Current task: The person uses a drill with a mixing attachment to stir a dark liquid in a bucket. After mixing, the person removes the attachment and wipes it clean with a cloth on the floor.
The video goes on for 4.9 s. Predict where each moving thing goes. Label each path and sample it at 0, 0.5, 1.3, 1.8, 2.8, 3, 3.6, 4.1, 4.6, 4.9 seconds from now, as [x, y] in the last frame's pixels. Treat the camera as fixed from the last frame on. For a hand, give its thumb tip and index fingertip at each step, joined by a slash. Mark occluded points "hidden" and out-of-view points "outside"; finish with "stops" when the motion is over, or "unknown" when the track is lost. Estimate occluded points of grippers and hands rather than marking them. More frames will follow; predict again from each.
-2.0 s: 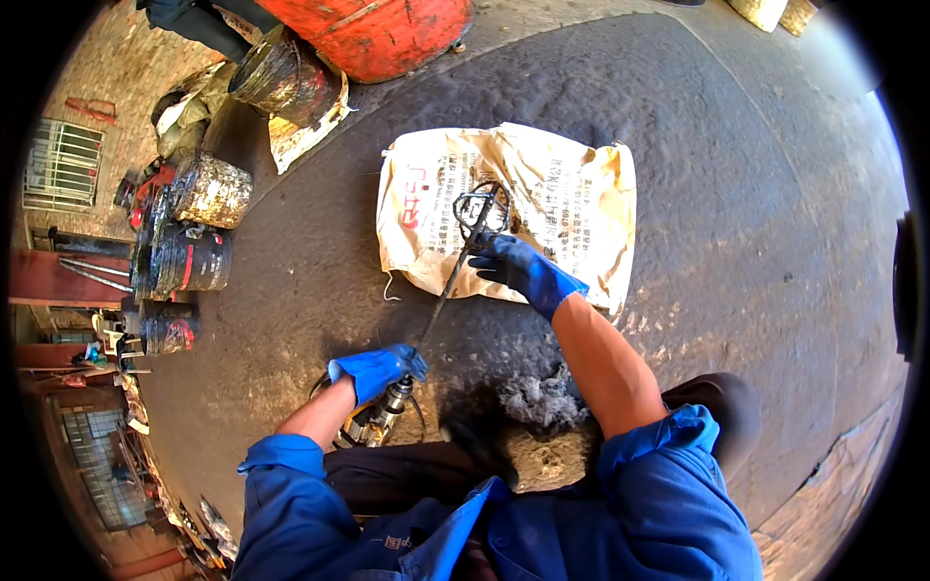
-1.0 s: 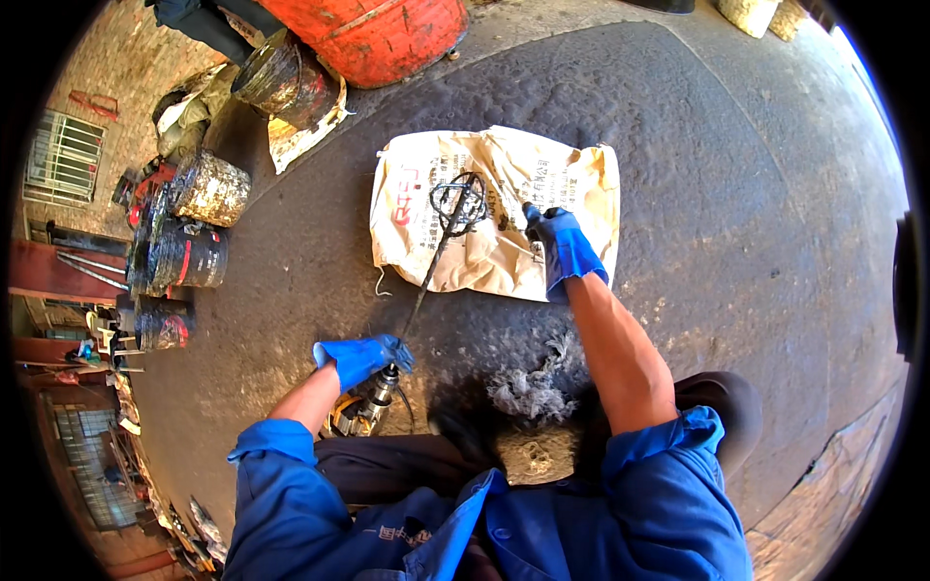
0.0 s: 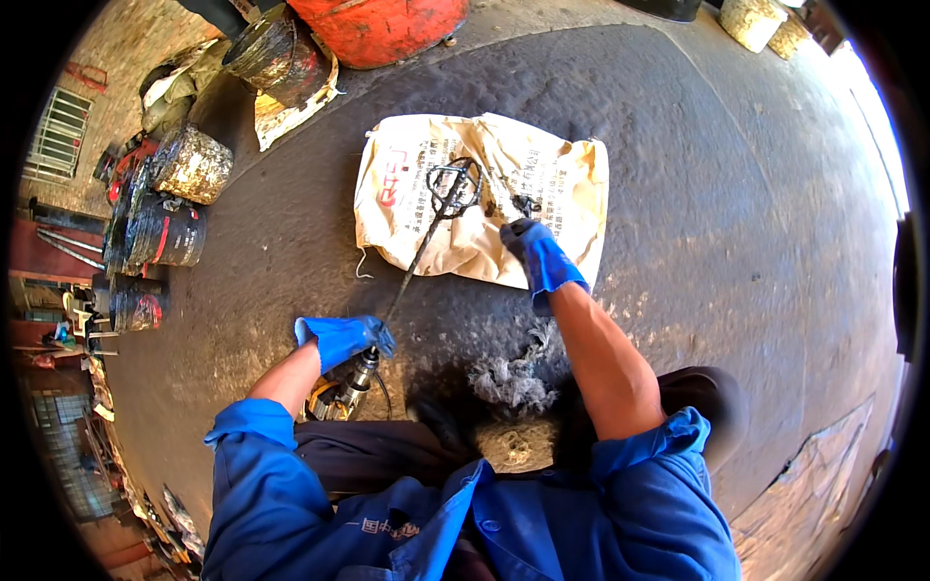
electric drill with mixing paddle: [385, 322] [382, 320] [382, 320] [397, 335] [412, 339] [409, 338] [416, 337] [403, 324] [395, 320] [404, 320]
left hand: [378, 352]/[387, 344] [380, 351]/[390, 343] [383, 349]/[392, 340] [393, 360]/[399, 360] [402, 360]/[404, 364] [401, 359]/[403, 363] [405, 360]/[406, 363] [397, 346]/[399, 351] [388, 337]/[393, 334] [392, 343]/[400, 340]
right hand: [497, 231]/[505, 237] [511, 231]/[520, 230] [519, 234]/[524, 231] [506, 154]/[504, 154] [493, 210]/[483, 207] [483, 207]/[481, 203] [541, 162]/[533, 155] [537, 205]/[526, 190] [489, 200]/[470, 215] [467, 241]/[463, 232]

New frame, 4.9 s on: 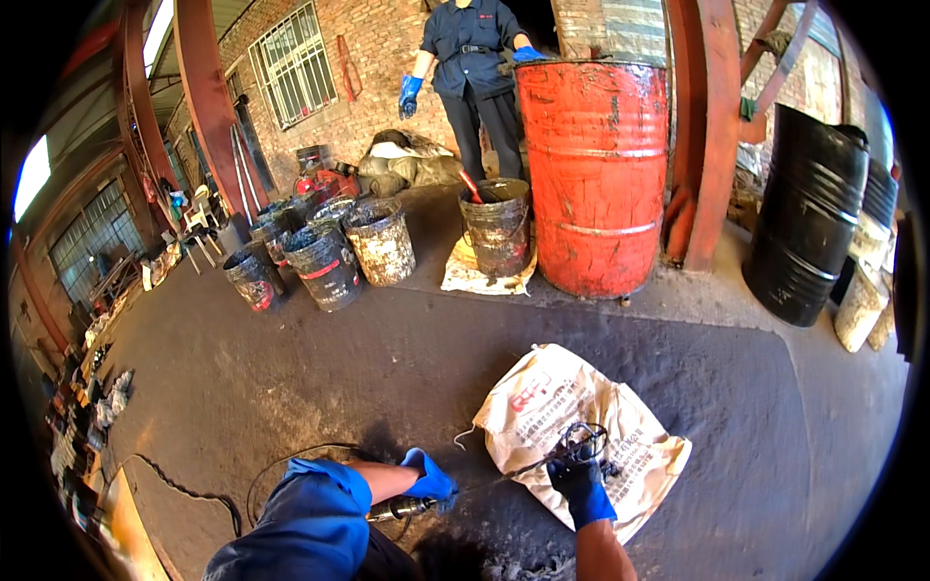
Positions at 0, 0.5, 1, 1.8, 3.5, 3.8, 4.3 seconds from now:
left hand: [443, 500]/[449, 502] [449, 500]/[454, 503] [465, 497]/[470, 505] stops
right hand: [551, 467]/[552, 459] [571, 454]/[568, 448] [570, 463]/[566, 458] [571, 463]/[563, 459] [605, 467]/[597, 469] [571, 458]/[573, 452] [591, 462]/[582, 467]

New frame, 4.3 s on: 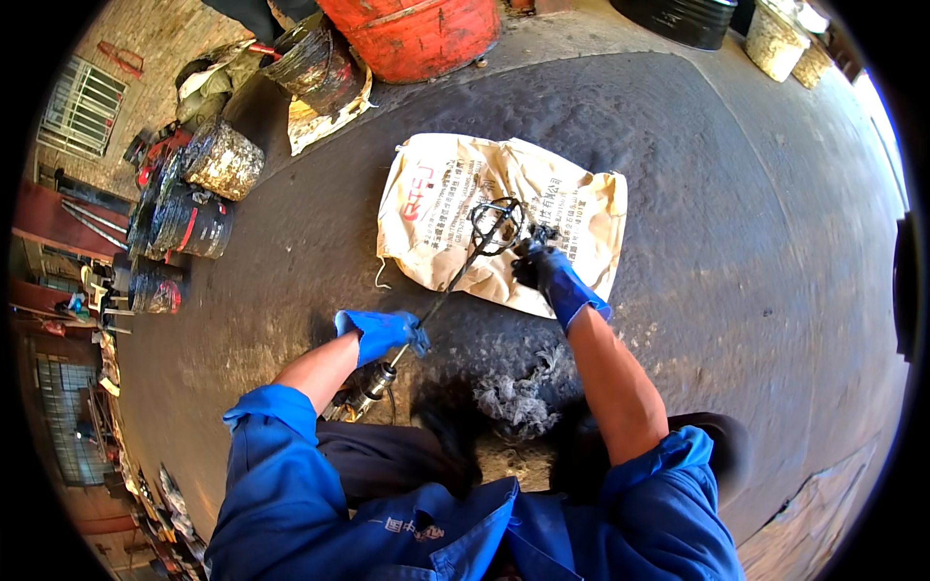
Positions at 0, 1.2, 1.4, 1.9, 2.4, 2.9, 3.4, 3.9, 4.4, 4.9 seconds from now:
electric drill with mixing paddle: [421, 324] [440, 323] [418, 332] [420, 330] [431, 330] [437, 330] [445, 350] [439, 350] [438, 343] [424, 324]
left hand: [418, 342]/[425, 344] [437, 343]/[443, 346] [417, 350]/[422, 352] [419, 345]/[429, 347] [427, 348]/[435, 348] [434, 347]/[440, 349] [440, 361]/[439, 364] [433, 360]/[434, 362] [436, 356]/[435, 358] [428, 343]/[428, 345]
right hand: [522, 239]/[517, 248] [540, 245]/[535, 247] [517, 250]/[505, 256] [495, 277]/[492, 279] [535, 242]/[525, 250] [558, 182]/[558, 182] [493, 238]/[492, 250] [526, 236]/[529, 233] [531, 213]/[539, 212] [541, 235]/[535, 235]

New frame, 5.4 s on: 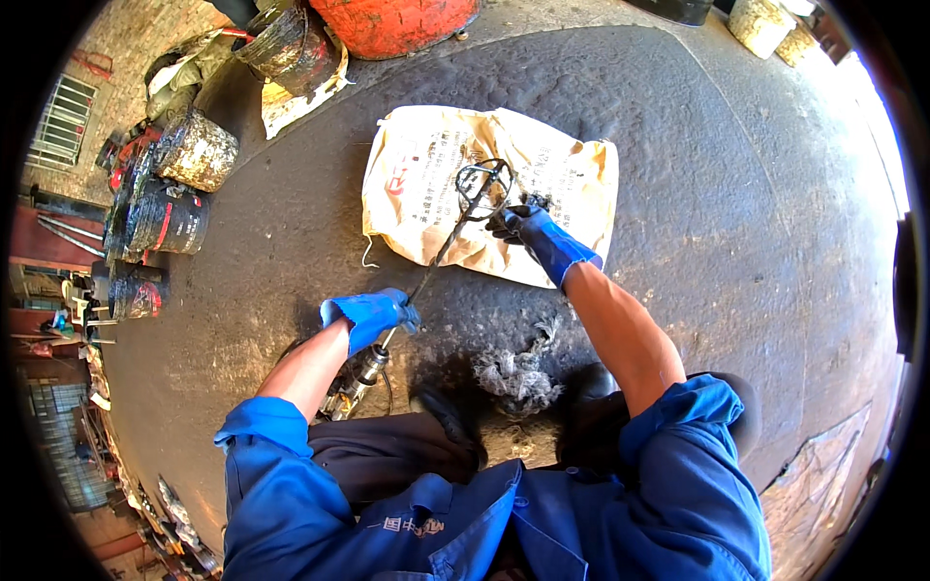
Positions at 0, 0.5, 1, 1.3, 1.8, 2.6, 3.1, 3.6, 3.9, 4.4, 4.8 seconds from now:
electric drill with mixing paddle: [411, 299] [407, 298] [437, 283] [413, 296] [418, 300] [407, 302] stops
right hand: [497, 210]/[493, 216] [521, 190]/[518, 189] [530, 201]/[531, 203] [497, 202]/[496, 201] [514, 222]/[504, 226] [491, 219]/[480, 218] [522, 200]/[512, 203] [490, 213]/[479, 213] [476, 212]/[465, 204] [529, 212]/[519, 211] [567, 199]/[559, 196]

